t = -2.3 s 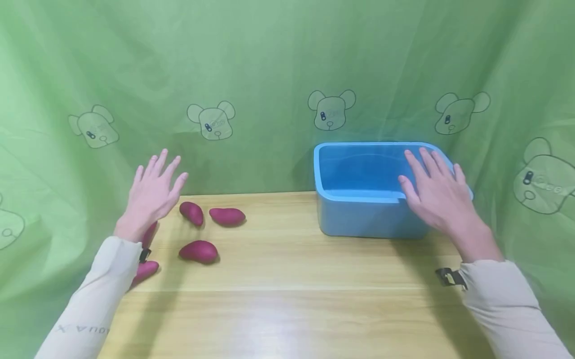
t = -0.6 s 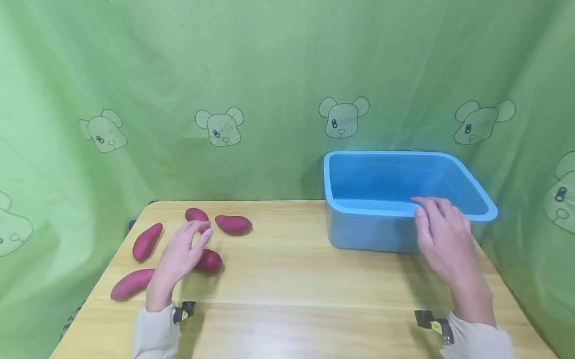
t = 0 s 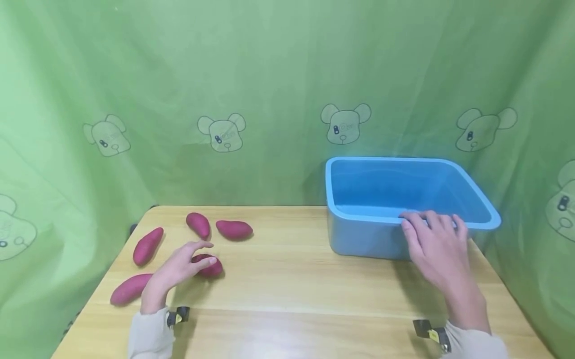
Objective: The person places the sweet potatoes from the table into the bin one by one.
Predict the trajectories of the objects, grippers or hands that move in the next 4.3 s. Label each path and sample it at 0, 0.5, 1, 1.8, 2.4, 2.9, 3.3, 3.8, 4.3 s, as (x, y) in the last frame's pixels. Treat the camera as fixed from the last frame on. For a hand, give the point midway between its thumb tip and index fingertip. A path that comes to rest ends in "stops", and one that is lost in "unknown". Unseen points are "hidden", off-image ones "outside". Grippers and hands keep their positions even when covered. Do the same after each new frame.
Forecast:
purple sweet potato: (206, 265) (206, 266) (208, 265) (210, 266) (211, 260) (211, 254) (211, 250) (211, 245) (212, 240)
left hand: (230, 250) (231, 263) (233, 263) (230, 266) (232, 258) (231, 250) (231, 246) (231, 241) (232, 235)

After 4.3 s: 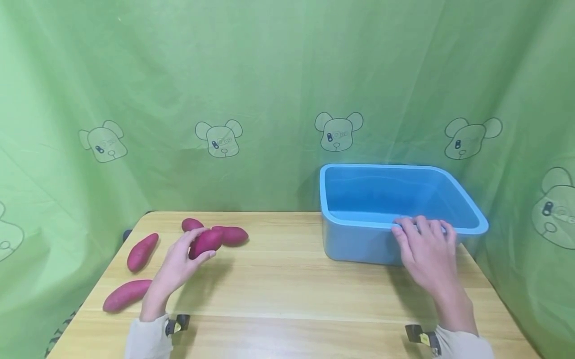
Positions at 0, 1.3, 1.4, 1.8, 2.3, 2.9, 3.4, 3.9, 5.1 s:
purple sweet potato: (207, 243) (209, 231) (210, 230) (217, 225) (230, 221) (243, 215) (253, 212) (263, 211) (290, 208)
left hand: (227, 238) (229, 224) (230, 223) (237, 219) (250, 215) (263, 209) (273, 207) (283, 206) (303, 203)

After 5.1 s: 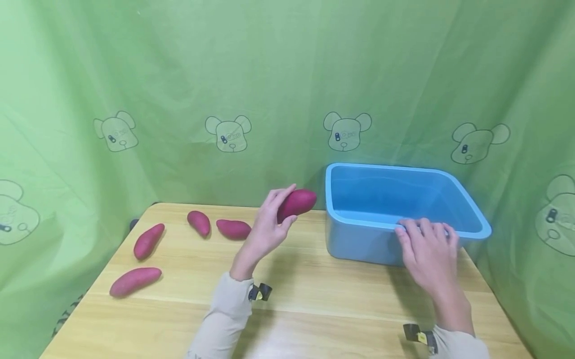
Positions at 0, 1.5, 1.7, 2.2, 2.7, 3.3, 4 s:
purple sweet potato: (296, 204) (339, 197) (344, 196) (355, 197) (359, 205) (360, 208) (361, 212)
left hand: (310, 200) (349, 194) (353, 194) (365, 195) (370, 200) (374, 205) (368, 211)

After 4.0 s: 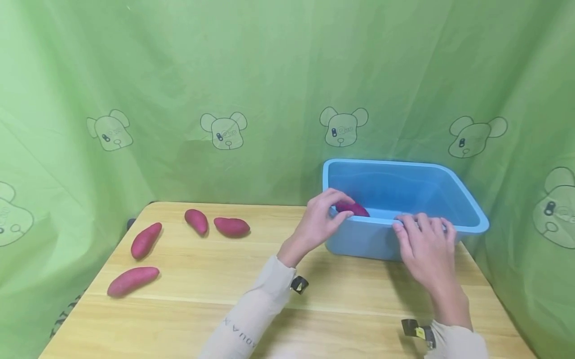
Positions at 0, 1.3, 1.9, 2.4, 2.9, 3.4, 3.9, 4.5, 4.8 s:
left hand: (365, 208) (327, 220) (306, 216) (296, 212) (285, 211) (275, 213) (267, 216) (260, 220) (260, 221)

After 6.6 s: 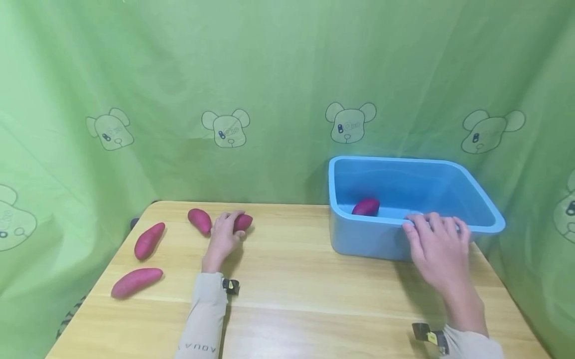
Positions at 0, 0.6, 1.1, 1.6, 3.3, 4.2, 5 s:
purple sweet potato: (237, 223) (238, 221) (240, 217) (241, 215) (247, 208) (255, 206) (263, 206)
left hand: (259, 220) (259, 217) (259, 213) (261, 211) (267, 204) (275, 201) (283, 202)

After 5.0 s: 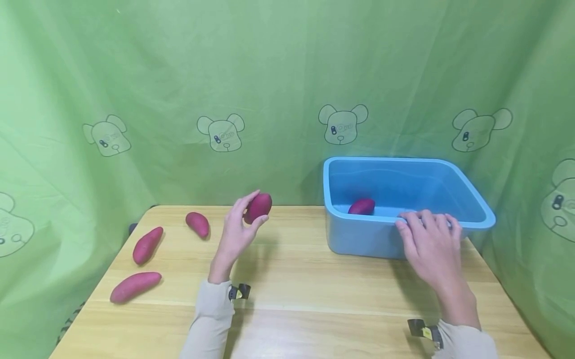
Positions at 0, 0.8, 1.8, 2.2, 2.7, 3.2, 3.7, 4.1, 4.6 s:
purple sweet potato: (258, 207) (264, 208) (274, 201) (283, 199) (296, 196) (309, 194) (327, 191) (339, 191) (354, 193)
left hand: (278, 203) (285, 204) (295, 198) (304, 196) (317, 191) (330, 188) (348, 187) (360, 187) (371, 191)

